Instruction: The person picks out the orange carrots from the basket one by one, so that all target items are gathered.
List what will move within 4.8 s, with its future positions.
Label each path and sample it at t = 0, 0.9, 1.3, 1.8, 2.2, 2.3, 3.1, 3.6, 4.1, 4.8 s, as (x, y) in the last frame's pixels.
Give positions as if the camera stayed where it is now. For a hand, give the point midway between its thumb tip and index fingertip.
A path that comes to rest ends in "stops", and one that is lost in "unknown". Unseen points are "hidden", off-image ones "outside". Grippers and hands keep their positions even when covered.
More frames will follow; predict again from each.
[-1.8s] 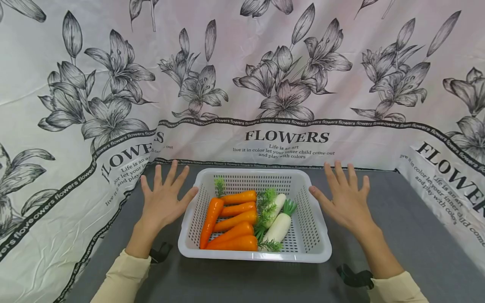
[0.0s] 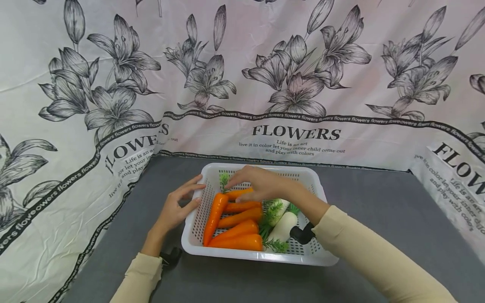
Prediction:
orange carrot: (216, 215) (215, 216) (221, 217) (229, 219) (247, 194) (251, 188) (330, 164) (332, 178) (331, 182) (333, 183)
right hand: (235, 194) (220, 208) (227, 211) (235, 213) (258, 191) (265, 185) (337, 168) (339, 182) (340, 186) (338, 186)

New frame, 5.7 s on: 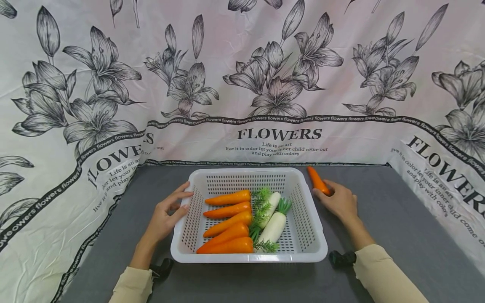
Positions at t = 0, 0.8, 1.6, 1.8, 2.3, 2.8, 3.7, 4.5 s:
right hand: (322, 184) (323, 177) (311, 154) (307, 150) (288, 154) (247, 183) (241, 201) (241, 203)

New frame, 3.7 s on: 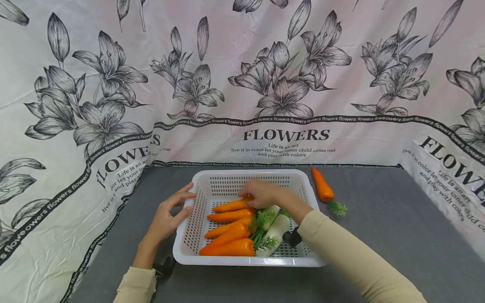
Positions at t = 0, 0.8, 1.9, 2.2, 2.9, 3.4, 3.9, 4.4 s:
orange carrot: (235, 205) (237, 206) (241, 194) (253, 177) (321, 161) (342, 181) (341, 184) (338, 184)
right hand: (247, 203) (247, 205) (251, 191) (265, 177) (328, 164) (347, 183) (346, 187) (346, 187)

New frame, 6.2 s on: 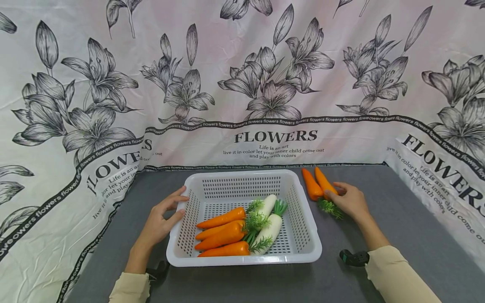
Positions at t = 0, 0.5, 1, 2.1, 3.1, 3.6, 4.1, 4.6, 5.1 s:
orange carrot: (224, 236) (224, 236) (224, 236) (224, 236) (224, 236) (222, 237) (221, 237) (222, 228) (229, 202)
right hand: (332, 187) (332, 187) (332, 186) (289, 156) (232, 216) (230, 231) (233, 232) (232, 223) (243, 201)

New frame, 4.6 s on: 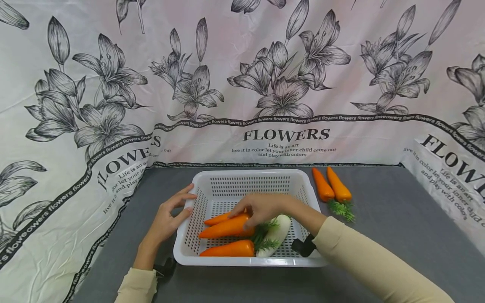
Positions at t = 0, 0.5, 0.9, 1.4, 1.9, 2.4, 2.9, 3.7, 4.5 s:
orange carrot: (230, 227) (237, 202) (264, 186) (312, 168) (348, 173) (354, 184) stops
right hand: (240, 223) (252, 201) (279, 186) (323, 170) (355, 177) (361, 187) (358, 189) (361, 186) (343, 160)

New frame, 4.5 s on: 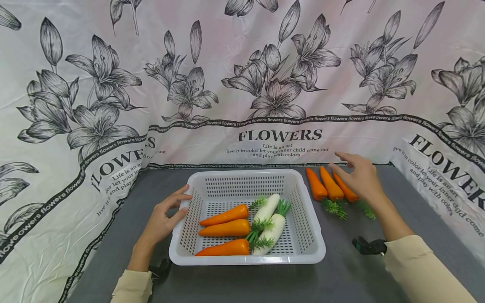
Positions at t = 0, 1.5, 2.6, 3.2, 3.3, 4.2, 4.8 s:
orange carrot: (227, 215) (227, 215) (226, 217) (228, 215) (228, 216) (229, 207) (253, 180)
right hand: (335, 159) (240, 200) (240, 212) (242, 211) (242, 211) (241, 204) (266, 179)

